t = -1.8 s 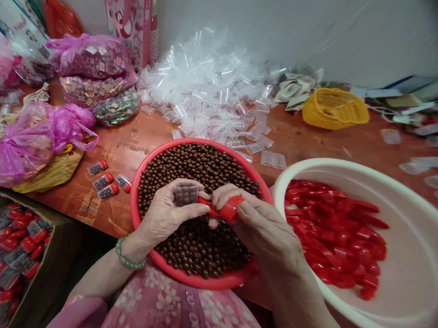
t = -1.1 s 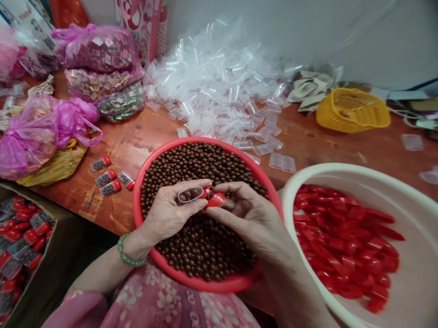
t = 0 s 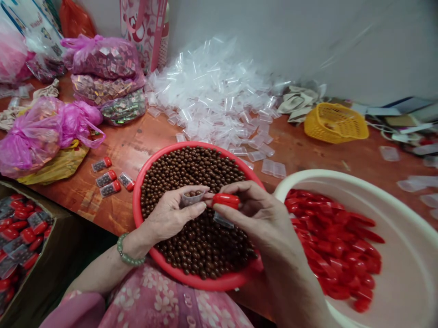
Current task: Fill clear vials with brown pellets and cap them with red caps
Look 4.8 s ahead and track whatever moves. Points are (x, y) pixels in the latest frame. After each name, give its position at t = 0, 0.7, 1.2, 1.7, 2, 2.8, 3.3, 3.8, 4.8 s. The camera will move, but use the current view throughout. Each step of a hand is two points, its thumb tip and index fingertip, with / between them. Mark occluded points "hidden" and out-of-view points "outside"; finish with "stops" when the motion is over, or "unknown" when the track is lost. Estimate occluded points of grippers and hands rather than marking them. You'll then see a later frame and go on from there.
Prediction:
clear plastic vial: (192, 198) (194, 204) (196, 199) (198, 205) (194, 214) (98, 161) stops
red cap: (226, 200) (200, 191) (200, 187) (200, 195) (198, 199) (106, 157) stops
clear plastic vial: (223, 220) (223, 220) (223, 220) hidden hidden (229, 210) (224, 205) (219, 207) (205, 192)
left hand: (213, 206)/(213, 190) (217, 214)/(206, 220) (213, 204)/(204, 223) (214, 202)/(208, 225) (198, 181)/(216, 214) (129, 171)/(125, 159) (196, 245)/(186, 196) (199, 223)/(188, 187) (201, 208)/(202, 170)
right hand: (214, 203)/(223, 196) (196, 192)/(202, 191) (182, 218)/(189, 182) (190, 216)/(194, 188) (188, 219)/(190, 187) (226, 223)/(211, 205) (216, 215)/(215, 200) (222, 213)/(213, 209) (193, 207)/(197, 199)

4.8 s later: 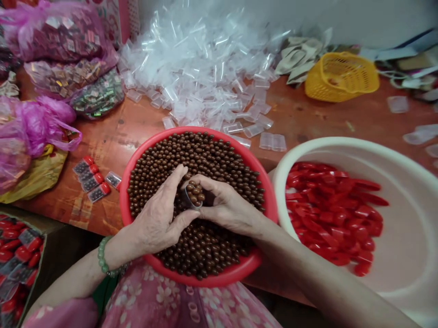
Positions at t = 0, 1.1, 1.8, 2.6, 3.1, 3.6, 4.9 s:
clear plastic vial: (193, 195) (182, 198) (185, 199) (181, 203) (170, 191) (180, 197) (187, 213)
red cap: hidden hidden hidden hidden hidden (380, 197) (220, 233)
left hand: (193, 210)/(189, 167) (183, 208)/(189, 189) (185, 209)/(198, 192) (200, 216)/(189, 195) (189, 217)/(183, 185) (196, 215)/(192, 187) (232, 245)/(213, 218)
right hand: (184, 209)/(188, 199) (197, 218)/(204, 215) (188, 215)/(199, 208) unknown

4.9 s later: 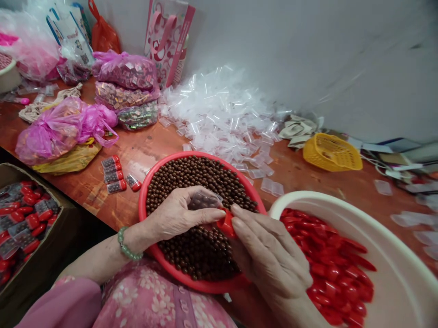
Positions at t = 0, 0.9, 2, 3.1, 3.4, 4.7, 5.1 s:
clear plastic vial: (205, 200) (208, 199) (203, 192) (165, 195) (109, 159) stops
red cap: (227, 222) (217, 188) (207, 177) (175, 189) (118, 156) stops
left hand: (238, 217)/(223, 209) (221, 210)/(222, 211) (215, 187)/(211, 200) (171, 174)/(177, 195) (134, 167)/(126, 172) (177, 137)/(180, 137) (190, 145)/(187, 136)
right hand: (229, 232)/(230, 224) (217, 187)/(220, 183) (187, 202)/(204, 171) (190, 216)/(189, 188) (236, 198)/(237, 190) unknown

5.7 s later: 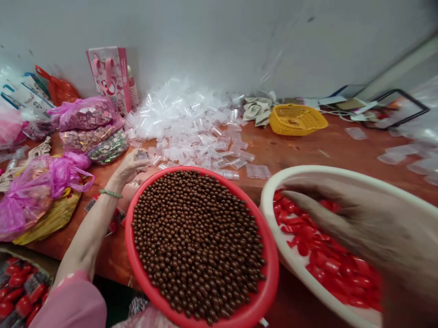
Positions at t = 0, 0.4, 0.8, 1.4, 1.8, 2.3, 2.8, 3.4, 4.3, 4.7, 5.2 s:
clear plastic vial: (141, 156) (169, 198) (170, 203) (177, 211) (173, 214) (170, 212) hidden hidden (180, 213) (177, 213) (180, 222)
clear plastic vial: hidden (186, 202) (200, 214) (196, 219) (200, 227) (223, 223) (214, 222) (204, 221) (207, 222) (206, 225) (203, 230)
left hand: (154, 162)/(149, 156) (183, 216)/(181, 193) (179, 210)/(178, 199) (177, 221)/(184, 200) (175, 221)/(184, 205) (173, 220)/(177, 201) (160, 216)/(167, 213) (165, 219)/(172, 221) (188, 234)/(188, 212) (184, 234)/(188, 208) (182, 231)/(192, 223)

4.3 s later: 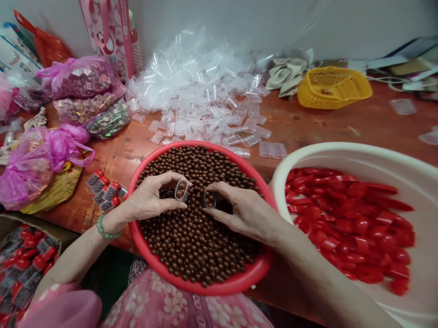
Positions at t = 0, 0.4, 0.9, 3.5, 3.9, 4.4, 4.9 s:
clear plastic vial: (181, 190) (179, 189) (181, 198) (162, 200) (143, 202) (148, 207) (150, 208)
red cap: hidden hidden hidden (257, 198) (172, 222) (164, 228) (164, 216)
left hand: (188, 209)/(190, 188) (186, 209)/(191, 184) (183, 206)/(194, 199) (185, 210)/(180, 195) (163, 208)/(161, 193) (161, 215)/(169, 209) (148, 194)/(169, 199)
right hand: (208, 208)/(204, 196) (210, 211)/(202, 193) (199, 192)/(179, 191) (264, 219)/(264, 198) (178, 230)/(169, 225) (168, 227)/(165, 223) (167, 214)/(156, 210)

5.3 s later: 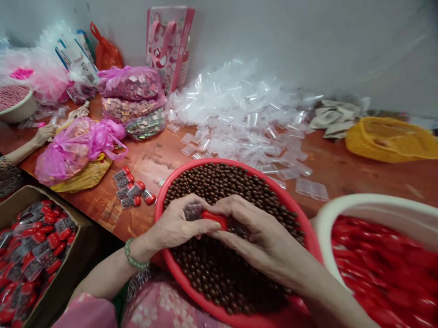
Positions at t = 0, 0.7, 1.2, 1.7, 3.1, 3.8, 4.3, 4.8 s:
clear plastic vial: (194, 211) (202, 223) (205, 223) (212, 228) (218, 244) hidden hidden hidden
clear plastic vial: hidden hidden hidden hidden hidden (245, 221) (244, 219) (256, 217)
red cap: (214, 220) (218, 208) (211, 212) (220, 218) (223, 231) hidden hidden hidden
left hand: (232, 230)/(211, 215) (235, 247)/(222, 235) (240, 244)/(208, 248) (244, 251)/(212, 250) (253, 266)/(232, 266) (146, 174)/(139, 166) (229, 217)/(251, 213) (253, 223)/(257, 219)
right hand: (216, 226)/(207, 216) (225, 212)/(213, 198) (215, 216)/(205, 207) (220, 223)/(216, 220) (209, 253)/(217, 221) (240, 237)/(246, 206) (383, 252)/(390, 267) unknown

